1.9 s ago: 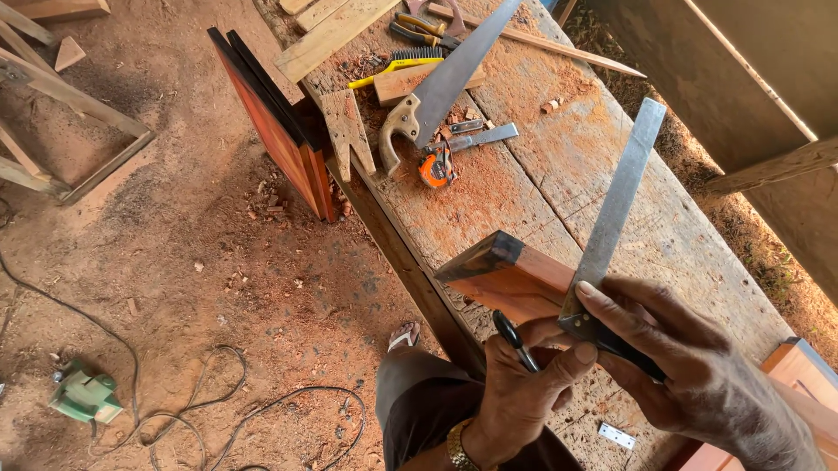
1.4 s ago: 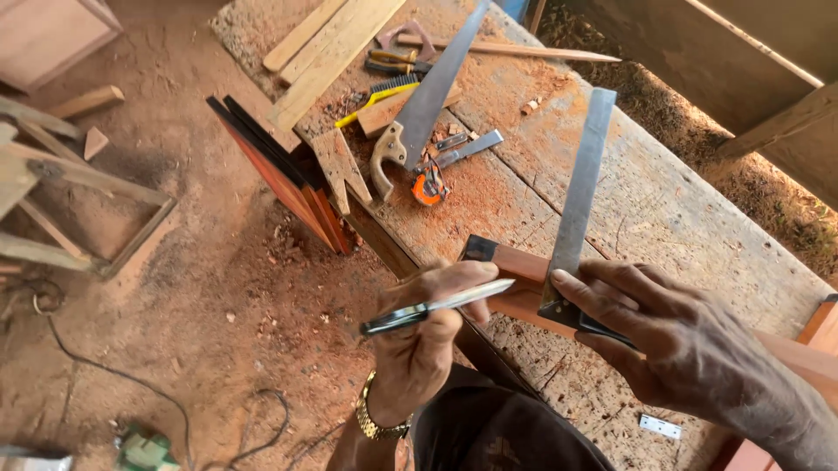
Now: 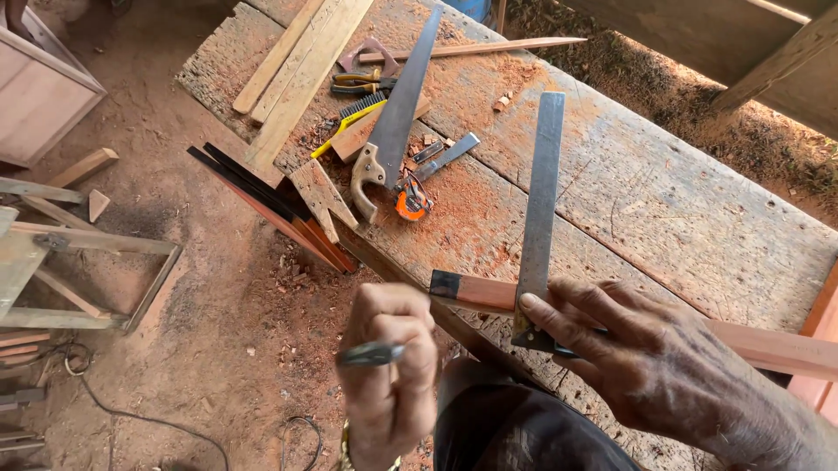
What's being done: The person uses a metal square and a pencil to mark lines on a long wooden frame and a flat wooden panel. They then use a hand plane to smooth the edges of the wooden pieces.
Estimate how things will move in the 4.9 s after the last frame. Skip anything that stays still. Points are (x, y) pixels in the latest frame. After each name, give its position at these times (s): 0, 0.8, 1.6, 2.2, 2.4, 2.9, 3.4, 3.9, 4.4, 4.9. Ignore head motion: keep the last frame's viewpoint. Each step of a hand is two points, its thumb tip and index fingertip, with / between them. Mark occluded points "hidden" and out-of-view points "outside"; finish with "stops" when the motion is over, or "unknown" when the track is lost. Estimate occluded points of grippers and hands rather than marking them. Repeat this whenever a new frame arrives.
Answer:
metal try square with black handle: (538, 242) outside (573, 364) stops
pen with black cap: (372, 355) (543, 267) (537, 250) (511, 301) (540, 332) (540, 357) (625, 340) (656, 382) (648, 385) (652, 376)
flat wooden panel with dark ends: (681, 334) (790, 334) (718, 316) (719, 351) (717, 348) (694, 338) (774, 352) (638, 334) (632, 325) (649, 332)
silver metal hinge: (685, 403) (685, 403) (674, 410) (636, 375) (618, 358) (554, 299) (563, 302) (579, 329) (571, 332) (570, 325)
left hand: (425, 333)/(430, 340) (524, 269)/(532, 238) (513, 246)/(515, 220) (527, 314)/(517, 282) (534, 333)/(536, 290) (524, 310)/(542, 289) (528, 326)/(539, 294) (527, 346)/(511, 298) (524, 342)/(506, 303) (522, 355)/(501, 277)
right hand: (581, 362)/(535, 315) (724, 446)/(733, 423) (688, 421)/(693, 416) (577, 340)/(558, 305) (574, 347)/(542, 296) (539, 363)/(533, 320) (618, 334)/(592, 294) (618, 374)/(604, 315) (619, 378)/(597, 319) (628, 382)/(600, 316)

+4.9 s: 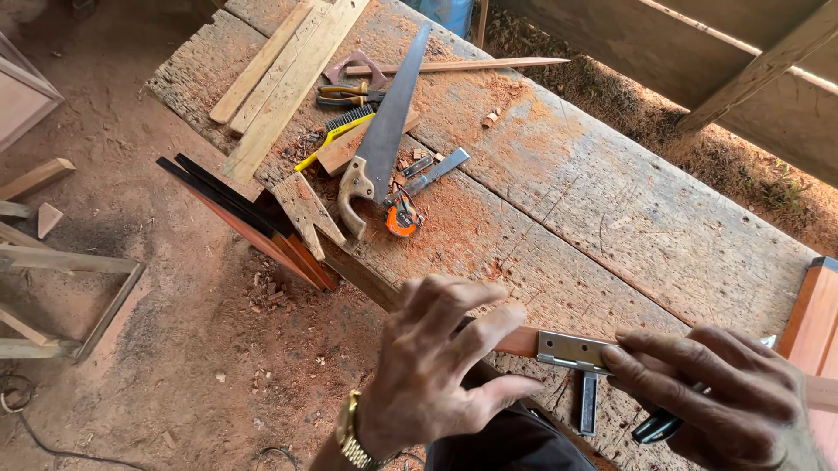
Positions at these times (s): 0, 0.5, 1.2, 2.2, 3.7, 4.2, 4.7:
pen with black cap: (674, 413) (657, 420) (733, 470) (729, 463) hidden hidden hidden
flat wooden panel with dark ends: (668, 366) (806, 393) (780, 388) (775, 389) (730, 399) hidden hidden
silver metal hinge: (574, 352) (585, 361) (583, 364) (582, 373) (601, 309) (390, 242) (445, 240)
left hand: (545, 398)/(525, 316) (567, 394)/(583, 367) (555, 379)/(575, 368) (565, 391)/(573, 374) (589, 326)/(578, 323) (385, 237)/(383, 241) (431, 295)/(422, 238)
right hand: (647, 419)/(617, 350) (632, 412)/(607, 358) (648, 409)/(665, 395) (631, 399)/(651, 405) unknown

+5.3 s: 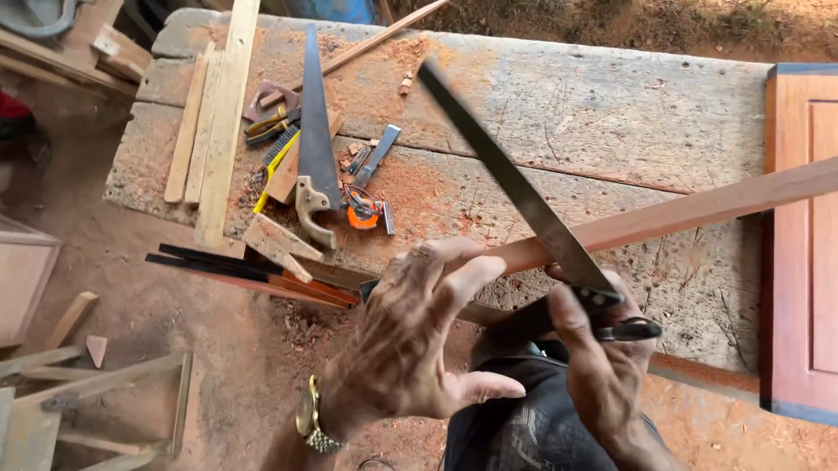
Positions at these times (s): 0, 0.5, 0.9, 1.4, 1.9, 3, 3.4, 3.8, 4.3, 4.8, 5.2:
metal try square with black handle: (530, 203) (497, 202) (494, 196) (490, 196) (489, 196) (477, 185) (342, 205) (496, 253) (498, 248) stops
pen with black cap: (626, 331) (590, 327) (589, 325) (575, 324) (633, 327) (721, 311) (594, 225) (587, 222) (584, 226) (580, 221) (580, 220)
flat wooden panel with dark ends: (628, 229) (653, 224) (659, 232) (665, 227) (651, 221) (638, 222) (636, 208) (633, 209) (660, 199) (653, 195) (652, 192)
left hand: (520, 400)/(491, 256) (502, 336)/(533, 262) (500, 339)/(526, 273) (493, 337)/(522, 272) (474, 347)/(521, 277) (475, 318)/(497, 262) (176, 399)/(171, 338) (458, 262)/(481, 235) (445, 277)/(490, 219) stops
right hand: (560, 293)/(565, 277) (517, 315)/(518, 316) (518, 315)/(512, 300) (507, 325)/(505, 307) (622, 318)/(608, 284) (613, 264)/(605, 242) (534, 252)/(552, 196) (530, 262)/(542, 190) (522, 251)/(555, 201) stops

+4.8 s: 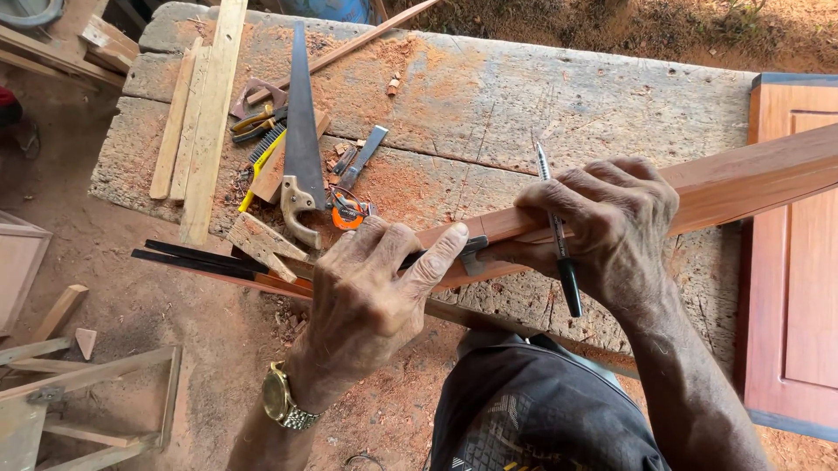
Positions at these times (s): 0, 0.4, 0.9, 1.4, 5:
metal try square with black handle: (471, 251) (472, 250) (478, 251) (471, 242) (351, 370)
pen with black cap: (558, 232) (558, 230) (562, 242) (529, 325) hidden
flat wooden panel with dark ends: (628, 209) (630, 208) (615, 215) (622, 215) (588, 333)
left hand: (424, 275)/(463, 224) (424, 275)/(462, 222) (462, 254)/(455, 219) (477, 257)/(455, 231) (377, 390)/(372, 384)
right hand: (496, 256)/(531, 206) (496, 255)/(531, 206) (499, 253)/(534, 212) (511, 293)/(514, 276) unknown

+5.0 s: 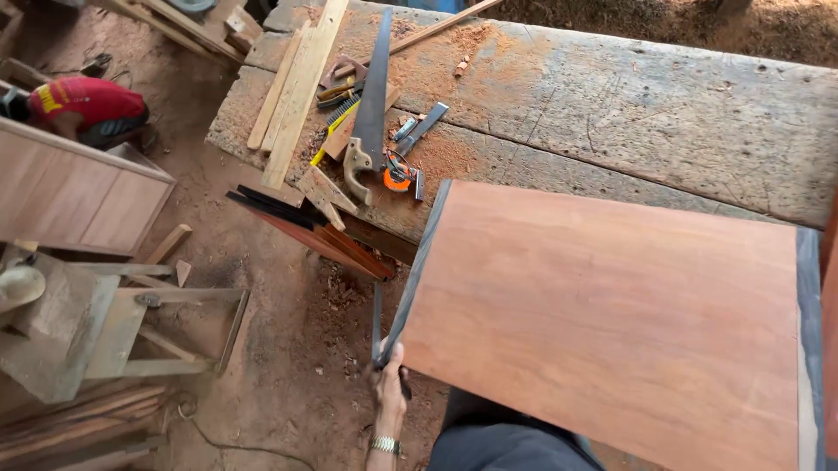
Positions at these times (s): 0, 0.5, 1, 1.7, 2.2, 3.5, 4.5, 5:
metal try square with black handle: (377, 324) (391, 280) (642, 333) (660, 333) (665, 331) (657, 327) (654, 320) (676, 329)
pen with black cap: hidden outside (662, 442) (657, 412) (658, 414) (681, 455) (668, 433) (690, 453)
flat wooden panel with dark ends: (602, 321) (590, 267) (601, 257) stops
left hand: (396, 345)/(394, 340) (399, 291)/(401, 293) (629, 415)/(640, 391) (607, 388)/(668, 378) (606, 385)/(665, 382) (599, 382)/(649, 375) (596, 378)/(641, 372) (610, 384)/(672, 382)

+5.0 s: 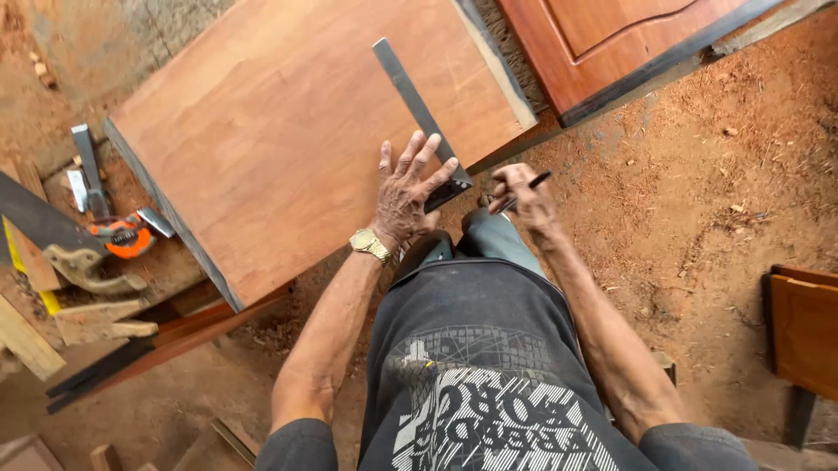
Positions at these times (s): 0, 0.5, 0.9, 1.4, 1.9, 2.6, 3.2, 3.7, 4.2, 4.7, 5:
metal try square with black handle: (423, 118) (450, 101) (456, 99) (457, 99) (451, 99) (444, 102) (440, 100) (439, 143) (415, 224) (361, 244) (352, 250)
pen with black cap: (524, 191) (516, 171) (515, 170) (516, 170) (515, 172) (542, 188) (521, 182) (549, 218) (478, 258) (409, 296) (385, 358)
left hand: (437, 208)/(459, 160) (459, 196)/(486, 148) (461, 198)/(490, 148) (462, 198)/(492, 148) (461, 201)/(489, 149) (463, 200)/(480, 152) (454, 204)/(479, 154) (455, 236)/(460, 201) (447, 328)/(404, 309) (404, 310)/(407, 308) (365, 350)/(370, 345)
right hand: (507, 168)/(495, 183) (481, 174)/(479, 178) (483, 175)/(481, 180) (483, 174)/(479, 178) (482, 176)/(479, 179) (535, 177)/(522, 170) (499, 162)/(495, 158) (528, 208)/(521, 210) (456, 285)/(443, 262) (433, 298)/(407, 284) (427, 290)/(405, 278)

